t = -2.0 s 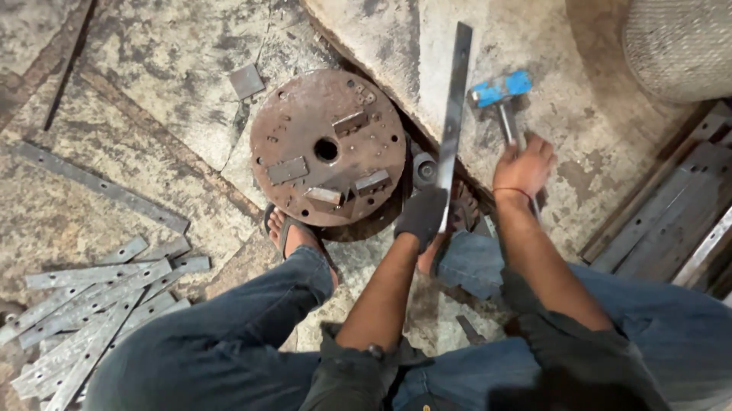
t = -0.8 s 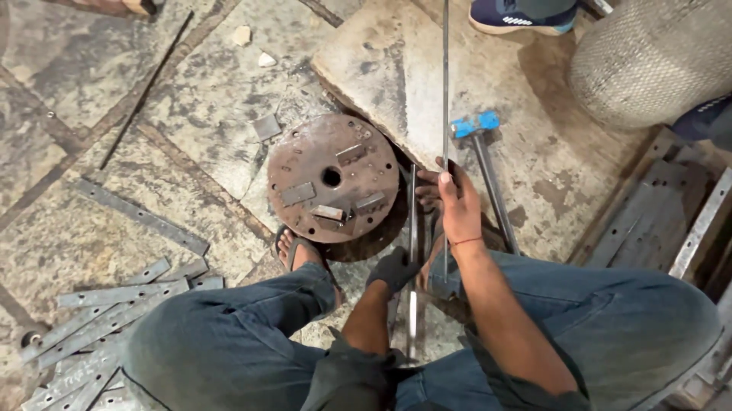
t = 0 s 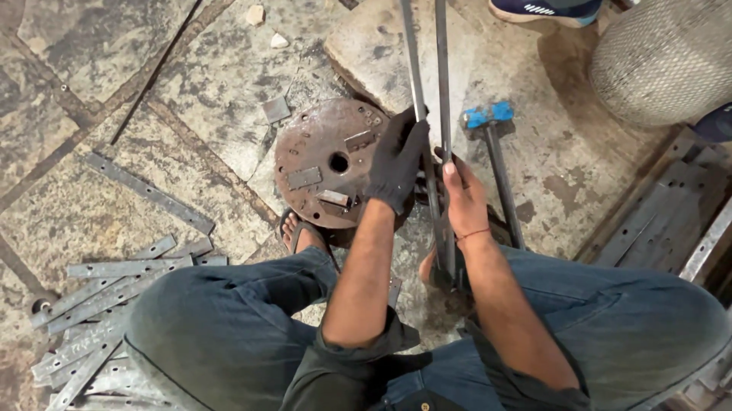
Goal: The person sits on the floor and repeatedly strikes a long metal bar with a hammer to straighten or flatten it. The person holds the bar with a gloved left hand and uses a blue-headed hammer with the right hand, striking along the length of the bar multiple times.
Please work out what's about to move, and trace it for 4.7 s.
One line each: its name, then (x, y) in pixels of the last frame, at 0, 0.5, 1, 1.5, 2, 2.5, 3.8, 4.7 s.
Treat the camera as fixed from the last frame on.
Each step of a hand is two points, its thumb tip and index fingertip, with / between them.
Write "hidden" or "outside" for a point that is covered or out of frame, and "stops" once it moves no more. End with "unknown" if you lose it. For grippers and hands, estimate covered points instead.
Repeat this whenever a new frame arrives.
flat metal bar with holes: (445, 131) (448, 137) (452, 139) (452, 147) (452, 141) (450, 142) (445, 145) (447, 148)
long square steel rod: (422, 126) (435, 132) (439, 134) (438, 139) (438, 136) (436, 135) (428, 134) (426, 129)
left hand: (422, 126)/(420, 112) (437, 124)/(429, 107) (436, 125)/(434, 104) (436, 123)/(435, 104) (436, 123)/(435, 103) (441, 127)/(437, 107) (426, 126)/(421, 111) (427, 131)/(426, 118)

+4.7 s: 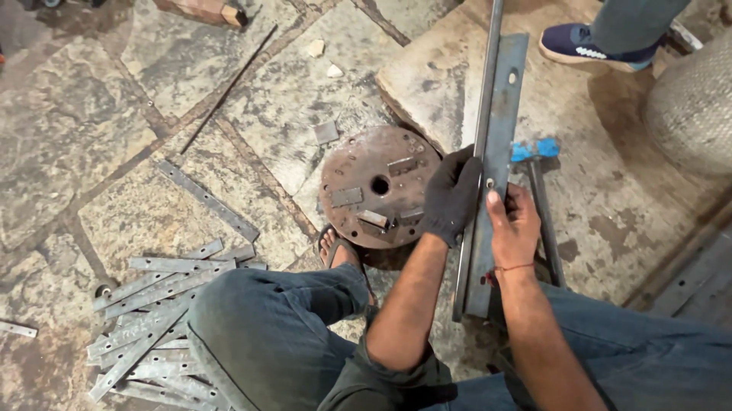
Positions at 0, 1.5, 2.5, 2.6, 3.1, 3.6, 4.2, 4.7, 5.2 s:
right hand: (493, 195)/(496, 189) (493, 195)/(491, 186) (494, 189)/(502, 172) (495, 188)/(510, 167) (498, 189)/(511, 168) (495, 188)/(511, 165) (488, 191)/(491, 176) (510, 186)/(514, 171) (497, 189)/(506, 171)

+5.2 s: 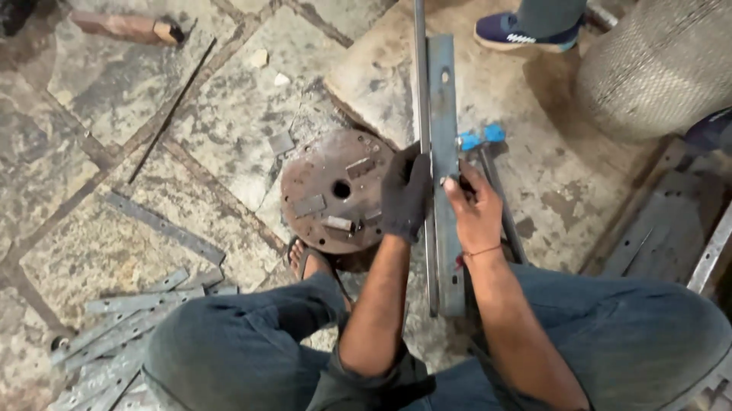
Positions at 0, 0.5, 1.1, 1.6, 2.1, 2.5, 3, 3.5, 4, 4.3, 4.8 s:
blue-headed hammer: (495, 186) (495, 186) (495, 186) (495, 186) (495, 186) (495, 186) (495, 186) (495, 186) (498, 181) (500, 179) (470, 181)
flat metal bar with holes: (446, 175) (450, 169) (447, 172) (440, 191) (443, 191) (445, 191) (455, 185) (430, 191) (403, 177) (385, 191) (396, 185)
long square steel rod: (426, 154) (431, 151) (428, 155) (423, 174) (426, 180) (413, 253) (423, 269) (419, 274) (415, 279) (413, 282) hidden
left hand: (423, 157)/(424, 145) (428, 156)/(427, 146) (426, 156)/(427, 146) (432, 170)/(425, 162) (430, 176)/(425, 175) (418, 246)/(411, 246) (428, 215)/(434, 228) (442, 204)/(447, 224) (419, 202)/(414, 213) (403, 217)/(399, 229) (413, 229)/(410, 235)
right hand: (447, 182)/(455, 163) (451, 176)/(458, 157) (448, 177)/(453, 158) (442, 185)/(450, 171) (443, 188)/(451, 174) (447, 185)/(458, 172) (453, 177)/(465, 163) (451, 186)/(461, 175) (496, 203)/(513, 194) (500, 199)/(516, 191) (463, 188)/(467, 197)

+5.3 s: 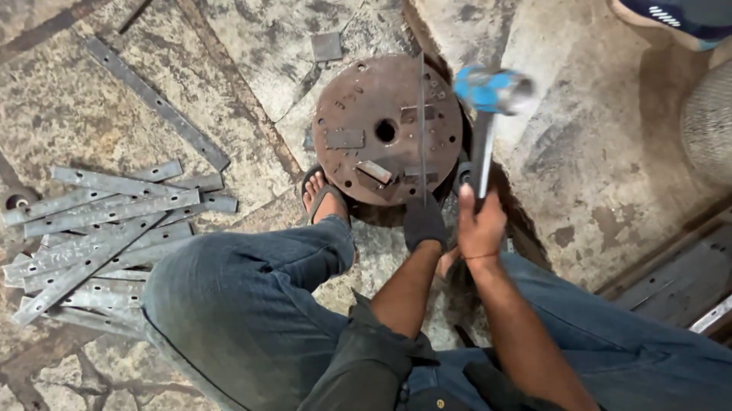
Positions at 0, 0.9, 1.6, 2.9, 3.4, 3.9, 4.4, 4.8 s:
blue-headed hammer: (483, 166) (483, 174) (447, 184) (495, 192) (469, 185) (474, 202) (451, 198) (541, 200)
flat metal bar with holes: (423, 139) (424, 147) (421, 142) (417, 152) (412, 165) (414, 152) (405, 138) (408, 147)
left hand: (429, 187)/(425, 203) (435, 199)/(430, 213) (429, 185)/(425, 205) (423, 213)/(421, 226) (423, 233)/(419, 248) (426, 209)/(422, 221) (417, 203)/(413, 213) (418, 211)/(409, 213)
right hand: (464, 188)/(477, 181) (463, 204)/(471, 205) (443, 209)/(466, 207) (463, 208)/(478, 195) (441, 202)/(459, 202) (448, 216)/(457, 218) (438, 211)/(457, 209) (517, 203)/(531, 201)

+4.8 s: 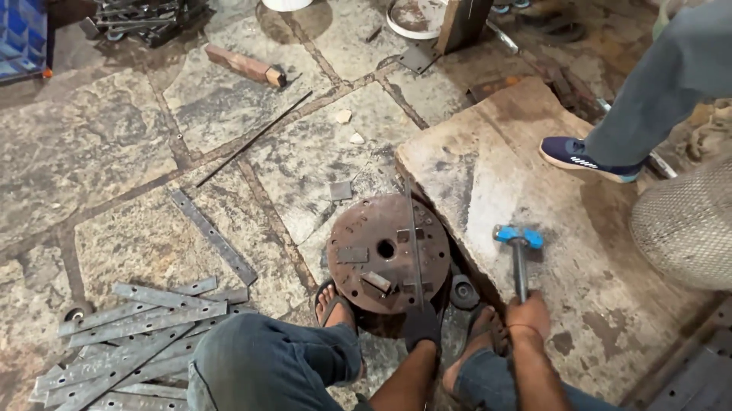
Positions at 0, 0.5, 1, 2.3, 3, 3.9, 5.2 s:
blue-headed hammer: (520, 280) (545, 289) stops
flat metal bar with holes: (414, 251) (451, 257) (507, 270) (493, 261) (493, 253) (494, 253) (498, 262)
long square steel rod: hidden hidden hidden (450, 245) (476, 240) (479, 234) (481, 241)
left hand: (427, 307)/(420, 310) (461, 307)/(444, 310) (440, 333)/(425, 329) (454, 236)/(461, 240) (477, 228)/(477, 219) (479, 227)/(477, 219) (481, 232)/(482, 225)
right hand: (514, 295)/(527, 294) (468, 269)/(482, 263) (504, 271)/(516, 268) (494, 269)/(495, 266) (489, 265)/(488, 263) (489, 262)/(489, 254) (497, 261)/(502, 248)

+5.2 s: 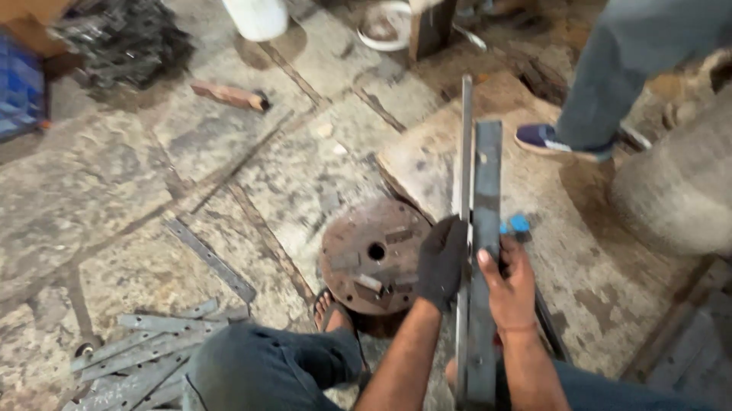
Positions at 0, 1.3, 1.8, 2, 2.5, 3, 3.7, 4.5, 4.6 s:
long square steel rod: (464, 234) (468, 228) (478, 227) (480, 228) (479, 241) (481, 239) (466, 259) (439, 352) (439, 357)
left hand: (462, 226)/(465, 218) (462, 224)/(465, 216) (476, 231)/(468, 213) (476, 234)/(469, 214) (479, 235)/(473, 215) (484, 233)/(476, 216) (472, 256)/(464, 248) (449, 303)/(459, 318) (462, 299)/(480, 315)

